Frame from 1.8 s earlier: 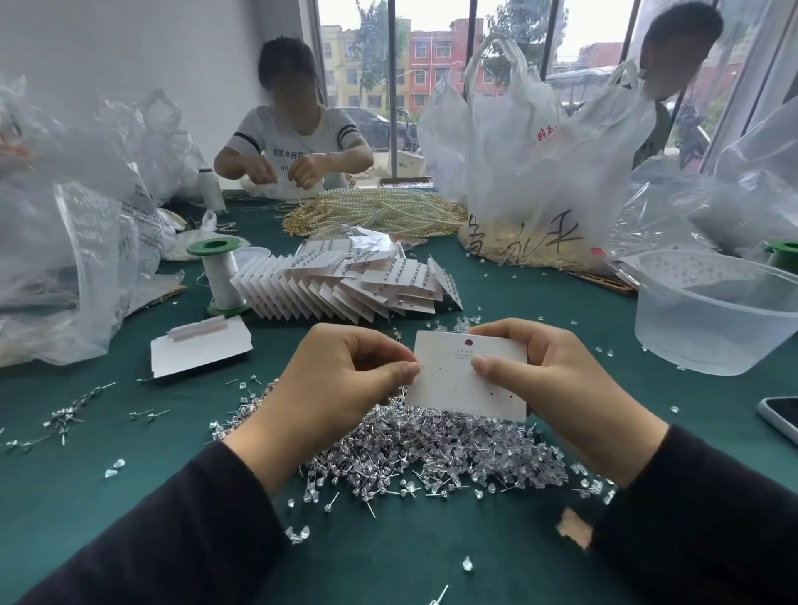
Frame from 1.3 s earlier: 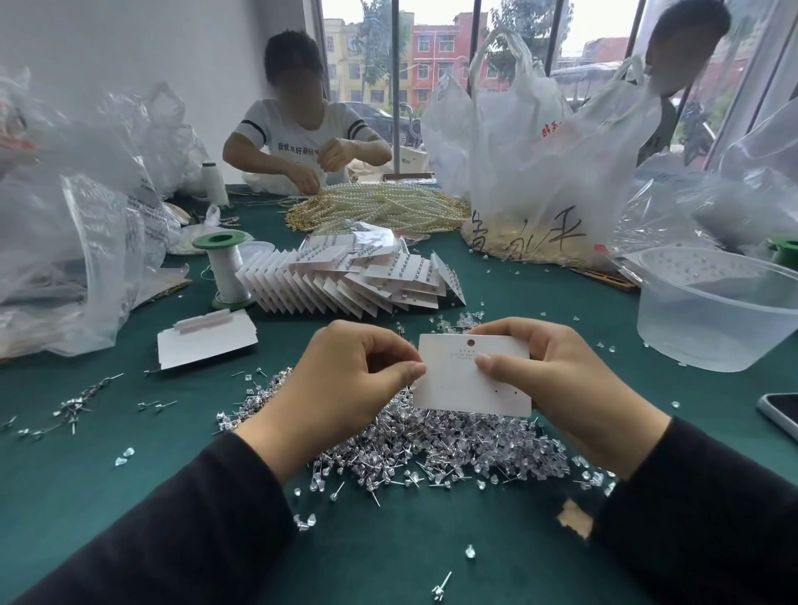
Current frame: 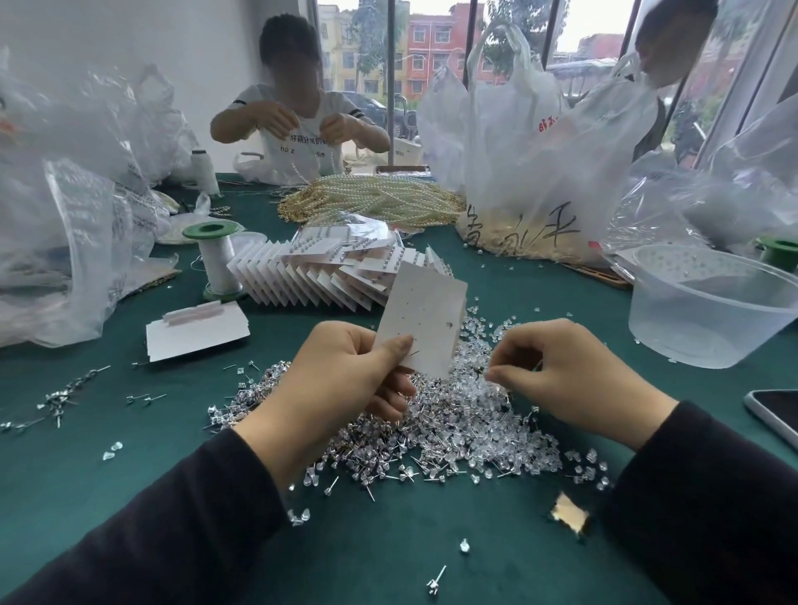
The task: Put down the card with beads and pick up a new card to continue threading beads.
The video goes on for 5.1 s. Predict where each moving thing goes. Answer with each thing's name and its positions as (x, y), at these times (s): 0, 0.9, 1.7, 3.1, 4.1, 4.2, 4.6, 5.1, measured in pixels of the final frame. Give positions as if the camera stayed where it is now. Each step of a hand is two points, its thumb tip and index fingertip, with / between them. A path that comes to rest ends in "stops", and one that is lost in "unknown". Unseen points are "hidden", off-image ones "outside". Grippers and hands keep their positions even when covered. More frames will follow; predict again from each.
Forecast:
white earring display card: (421, 319) (422, 327) (427, 355) (427, 367) (434, 365) (431, 365) (431, 364) (500, 298)
left hand: (412, 335)/(413, 374) (415, 339)/(415, 378) (423, 363)/(417, 399) (429, 375)/(424, 407) (428, 378)/(421, 417) (428, 377)/(421, 416) (428, 376)/(423, 418) (449, 413)/(441, 391)
right hand: (475, 371)/(490, 379) (481, 374)/(466, 367) (463, 370)/(451, 368) (427, 392)/(428, 393) (434, 401)/(436, 410) (439, 399)/(438, 408) (431, 401)/(435, 411) (508, 316)/(514, 311)

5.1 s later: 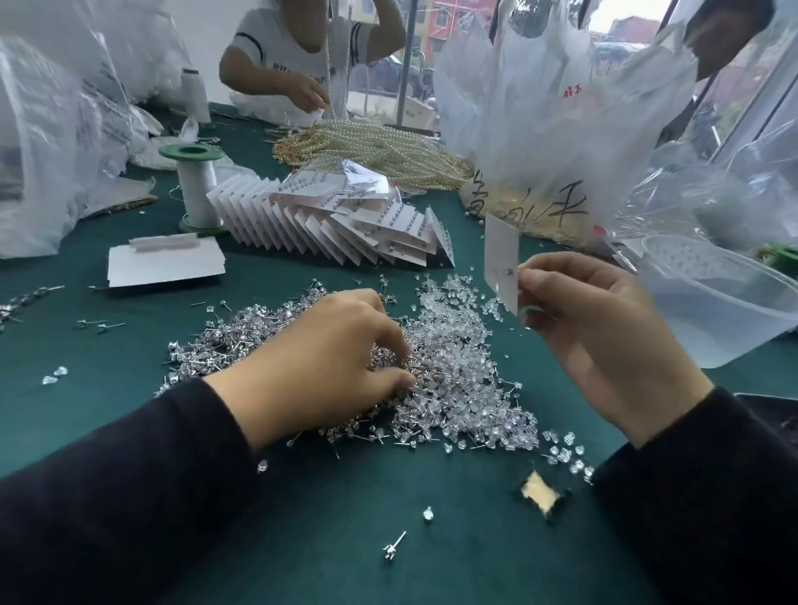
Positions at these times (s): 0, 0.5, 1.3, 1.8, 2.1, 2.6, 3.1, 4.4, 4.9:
white earring display card: (501, 263) (503, 339) (451, 371) (463, 340) (420, 289) (393, 305) (408, 328) (404, 358) (424, 378)
left hand: (428, 379)/(423, 356) (412, 336)/(410, 345) (472, 326)/(462, 313) (527, 391)/(483, 326) (431, 291)/(442, 293) (378, 276)/(400, 273) (407, 312)/(424, 308) (418, 323)/(420, 332) (437, 340)/(447, 348)
right hand: (506, 284)/(515, 279) (546, 307)/(517, 297) (512, 337)/(431, 318) (494, 326)/(438, 315) (489, 328)/(449, 306) (509, 345)/(491, 345) (467, 378)/(468, 382) (467, 338)/(465, 335) (427, 345)/(429, 345)

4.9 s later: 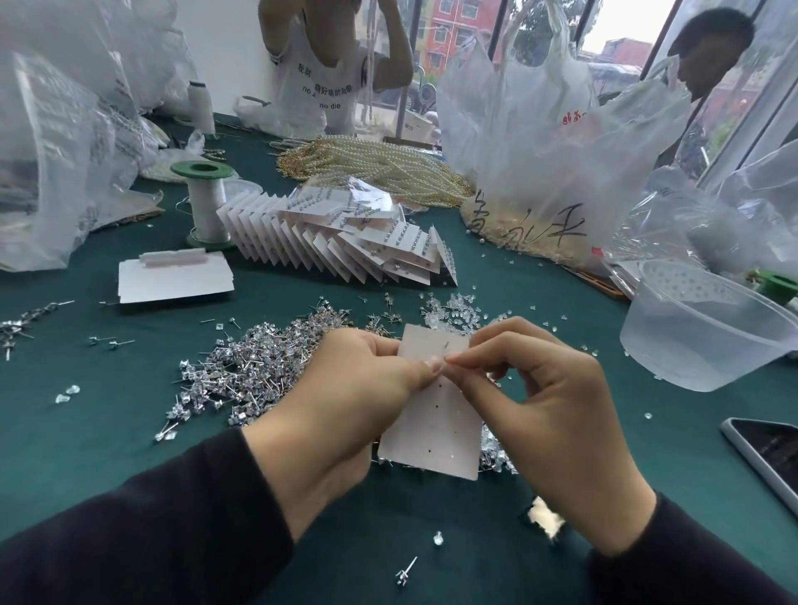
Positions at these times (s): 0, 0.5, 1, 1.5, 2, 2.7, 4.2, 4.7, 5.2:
white earring display card: (434, 402) (432, 404) (432, 403) (426, 412) (424, 414) (421, 411) hidden (519, 377) (509, 381)
left hand: (447, 364)/(457, 372) (446, 365)/(456, 375) (445, 367)/(457, 381) (437, 372)/(445, 390) (430, 373)/(438, 395) (427, 365)/(418, 390) (487, 380)/(486, 372) (493, 385)/(503, 369) (488, 369)/(501, 349)
right hand: (437, 369)/(439, 369) (439, 367)/(446, 375) (440, 366)/(456, 383) (432, 378)/(454, 395) (441, 381)/(441, 387) (437, 377)/(438, 387) unknown

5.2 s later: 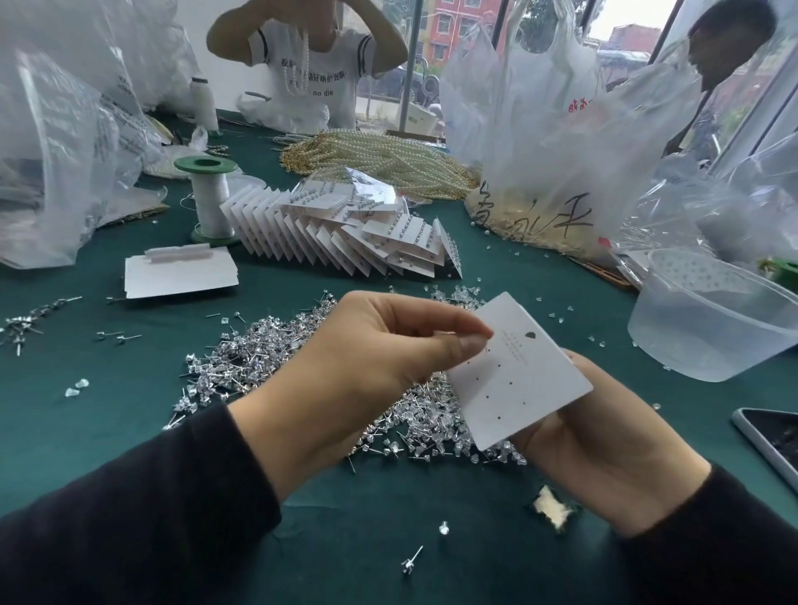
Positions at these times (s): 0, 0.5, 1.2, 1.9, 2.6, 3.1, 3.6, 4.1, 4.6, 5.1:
white earring display card: (514, 371) (496, 364) (489, 360) (479, 347) (412, 317) (417, 329) (420, 339) (419, 337) (424, 342) (431, 350)
left hand: (492, 358)/(505, 339) (483, 352)/(490, 342) (495, 343)/(489, 347) (492, 342)/(491, 368) (411, 297)/(410, 315) (416, 316)/(416, 333) (420, 326)/(420, 339) (420, 325)/(421, 340) (424, 325)/(421, 341) (429, 336)/(427, 348)
right hand: (505, 368)/(474, 348) (538, 370)/(464, 341) (497, 354)/(472, 327) (480, 347)/(507, 319) (517, 359)/(504, 362) (502, 348)/(502, 357) (491, 374)/(494, 379) (511, 372)/(513, 381) (517, 366)/(514, 360) (503, 369)/(499, 374)

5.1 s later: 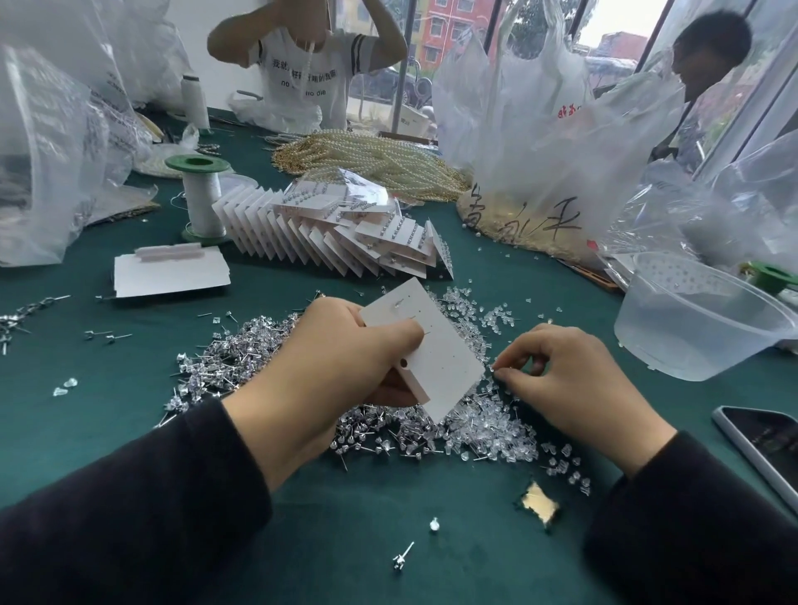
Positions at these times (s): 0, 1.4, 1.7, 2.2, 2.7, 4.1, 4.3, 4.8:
white earring display card: (423, 349) (447, 364) (444, 364) (442, 367) (442, 369) (526, 312) (523, 315) (515, 325)
left hand: (421, 335)/(419, 347) (443, 355)/(457, 384) (439, 353)/(453, 379) (446, 356)/(441, 387) (441, 358)/(440, 381) (442, 376)/(438, 372) (440, 385)/(438, 380) (457, 337)/(452, 324)
right hand: (493, 369)/(490, 373) (450, 357)/(454, 354) (456, 360)/(450, 354) (438, 365)/(441, 359) (454, 360)/(447, 360) (537, 312)/(503, 294) (542, 312)/(503, 297) (553, 323)/(492, 298)

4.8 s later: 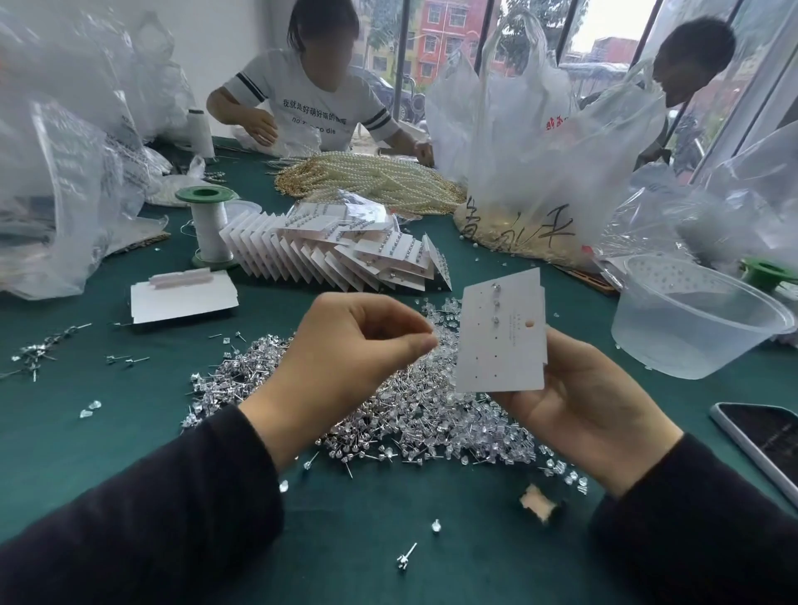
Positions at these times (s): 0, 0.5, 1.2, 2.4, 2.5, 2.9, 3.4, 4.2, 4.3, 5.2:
white earring display card: (501, 333) (477, 346) (460, 328) (425, 347) (429, 349) (438, 354) (437, 357) (434, 363) (433, 363) (436, 356)
left hand: (449, 346)/(444, 334) (467, 342)/(471, 329) (452, 341)/(457, 346) (420, 343)/(424, 346) (422, 344)/(427, 346) (436, 344)/(446, 346) (434, 350)/(447, 352) (429, 351)/(449, 361) (428, 353)/(444, 370) (445, 342)/(445, 367)
right hand: (532, 330)/(481, 308) (501, 354)/(446, 332) (480, 356)/(455, 340) (492, 343)/(490, 343) (489, 334)/(485, 329) (443, 348)/(443, 347) (440, 353)/(438, 352) (439, 359)/(432, 358) (438, 360)/(431, 358) (444, 353)/(444, 357)

